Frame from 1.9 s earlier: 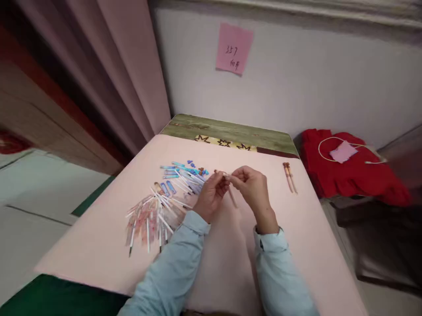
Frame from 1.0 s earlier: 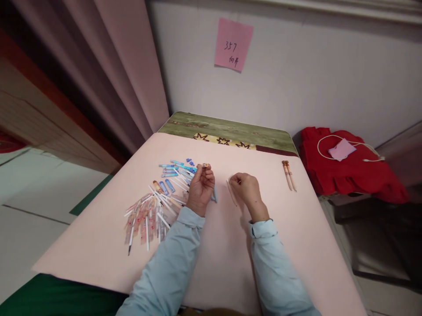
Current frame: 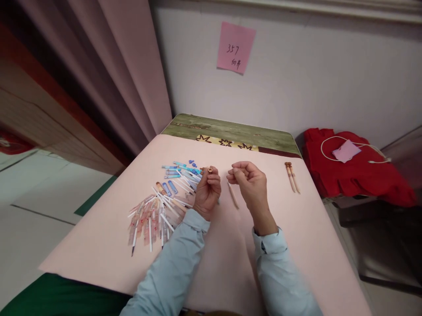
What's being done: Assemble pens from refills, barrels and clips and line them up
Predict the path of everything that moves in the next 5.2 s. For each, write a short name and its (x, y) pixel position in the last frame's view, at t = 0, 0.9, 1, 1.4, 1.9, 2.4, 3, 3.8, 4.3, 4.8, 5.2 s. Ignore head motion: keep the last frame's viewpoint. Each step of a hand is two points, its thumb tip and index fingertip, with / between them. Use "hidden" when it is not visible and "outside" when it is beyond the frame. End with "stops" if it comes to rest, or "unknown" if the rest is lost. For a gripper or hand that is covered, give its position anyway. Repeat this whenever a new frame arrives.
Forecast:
pale pink lower pen barrel: (233, 196) (233, 196) (233, 196) (233, 196) (233, 196) (232, 175) (226, 175) (225, 175) (226, 175) (220, 173) (219, 173)
left hand: (208, 171)/(209, 167) (213, 171)/(214, 171) (213, 170)/(214, 171) (217, 171)/(217, 173) (205, 169)/(208, 169) (208, 170)/(210, 169) (213, 168)/(214, 170) (213, 169)/(212, 170) (214, 169)/(215, 169) (214, 169)/(215, 169) (217, 170)/(218, 170)
right hand: (234, 168)/(235, 168) (227, 171)/(225, 172) (228, 171)/(225, 172) (226, 173)/(224, 174) (232, 184)/(239, 188) (238, 183)/(239, 185) (237, 180)/(235, 182) (229, 176)/(229, 177) (227, 176)/(228, 178) (226, 174)/(229, 184) (228, 172)/(228, 185)

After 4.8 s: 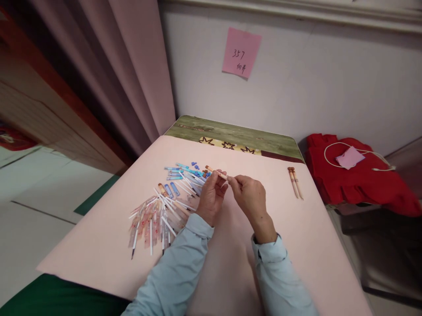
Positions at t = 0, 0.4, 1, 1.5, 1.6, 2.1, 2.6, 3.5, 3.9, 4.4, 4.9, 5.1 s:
peach pen body with orange-brown end: (214, 171) (213, 170) (208, 171) (208, 171) (208, 172) (209, 171) (210, 171) (214, 169) (215, 169) (214, 172) (223, 171) (222, 174)
pale pink lower pen barrel: (226, 177) (225, 177) (227, 177) (227, 178) (227, 178) (223, 177) (224, 179) (228, 180) (227, 180) (225, 187) (231, 194) (231, 194)
left hand: (217, 172)/(218, 172) (221, 173)/(222, 173) (215, 172)/(216, 170) (214, 172)/(215, 171) (215, 173)/(215, 171) (215, 172)/(216, 171) (216, 173)/(217, 173) (220, 173)/(220, 175) (220, 171)/(219, 173) (219, 170)/(218, 177) (230, 176)/(227, 180) (228, 175)/(227, 179)
right hand: (229, 177)/(232, 188) (231, 176)/(231, 188) (230, 179)/(234, 183) (225, 179)/(231, 179) (225, 179)/(230, 181) (229, 176)/(231, 188) (226, 180)/(231, 185) (225, 182)/(228, 184) (224, 181)/(226, 185) (239, 179)/(238, 189) (227, 192)/(231, 193) (229, 195)/(233, 197)

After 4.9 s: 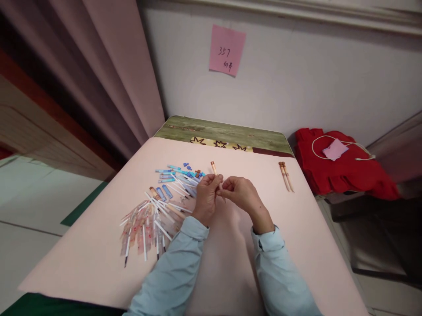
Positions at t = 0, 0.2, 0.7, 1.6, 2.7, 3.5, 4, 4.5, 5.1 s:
peach pen body with orange-brown end: (215, 170) (214, 174) (218, 174) (219, 174) (215, 178) (211, 180) stops
pale pink lower pen barrel: (222, 193) (223, 193) (223, 190) (226, 193) (222, 191) (219, 192) (219, 190) (219, 190) (214, 191)
left hand: (222, 175)/(219, 179) (220, 175)/(219, 178) (222, 176)/(222, 181) (198, 181)/(204, 177) (202, 167)/(202, 167) (204, 168)/(205, 168) stops

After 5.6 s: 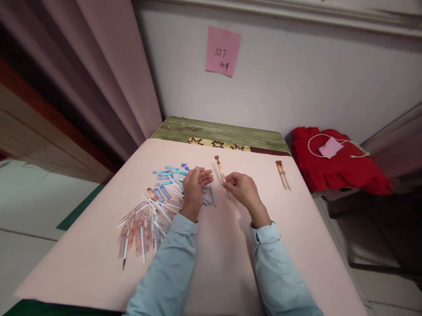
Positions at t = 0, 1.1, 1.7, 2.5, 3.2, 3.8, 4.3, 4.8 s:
peach pen body with orange-brown end: (220, 169) (277, 167) (277, 171) stops
pale pink lower pen barrel: (224, 180) hidden (282, 181) stops
brown bear pen topper: (217, 158) (276, 161) stops
peach pen with brown bear topper: (281, 175) (281, 175) (281, 175) (288, 173) (273, 174) (231, 182) (233, 181) (233, 180)
left hand: (200, 166)/(203, 170) (219, 175)/(218, 177) (219, 175)/(218, 177) (220, 176)/(219, 178) (237, 181)/(235, 180) (235, 180)/(233, 179) stops
right hand: (225, 184)/(226, 184) (281, 175)/(281, 176) (299, 175)/(299, 176) (289, 185)/(291, 187) (275, 193)/(275, 195) (282, 182)/(287, 183) (283, 182)/(285, 185) (285, 182)/(289, 185)

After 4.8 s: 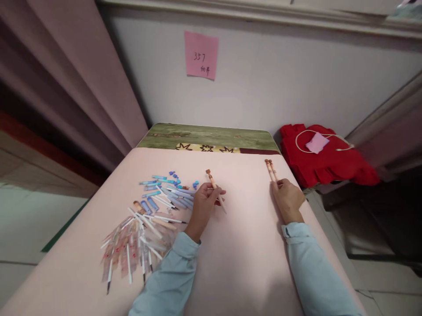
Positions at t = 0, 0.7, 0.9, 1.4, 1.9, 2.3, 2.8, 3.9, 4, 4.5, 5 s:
peach pen with brown bear topper: (216, 190) (196, 180) (196, 178) (197, 179) (194, 178) (190, 177) (191, 178) (191, 178) (191, 178) (181, 179) (177, 181)
left hand: (222, 187)/(219, 188) (192, 176)/(197, 179) (196, 178)/(203, 176) (200, 180)/(207, 178) (200, 179)/(204, 180) (197, 178)/(200, 179) (197, 178)/(199, 179) (196, 177)/(198, 178) (195, 177)/(197, 178) (181, 175)/(184, 176) (176, 175)/(178, 176)
right hand: (276, 182)/(280, 185) (206, 189)/(202, 200) (211, 185)/(207, 199) (210, 186)/(208, 201) (207, 186)/(207, 201) (206, 187)/(204, 197) (202, 190)/(207, 194) (203, 190)/(207, 196) (202, 192)/(208, 194) (204, 191)/(208, 199) (209, 187)/(209, 200)

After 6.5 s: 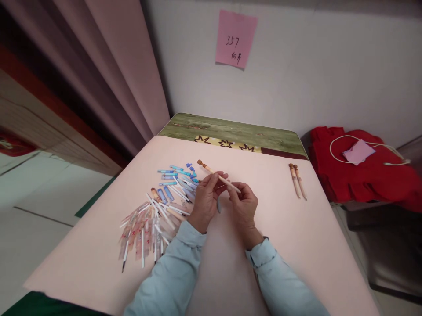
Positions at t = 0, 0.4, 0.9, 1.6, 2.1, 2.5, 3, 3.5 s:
right hand: (230, 186)/(232, 186) (224, 189)/(225, 187) (225, 190)/(229, 190) (223, 190)/(222, 190) (227, 189)/(228, 192) (234, 187)/(227, 195) (226, 189)/(228, 189) (222, 191)/(227, 185)

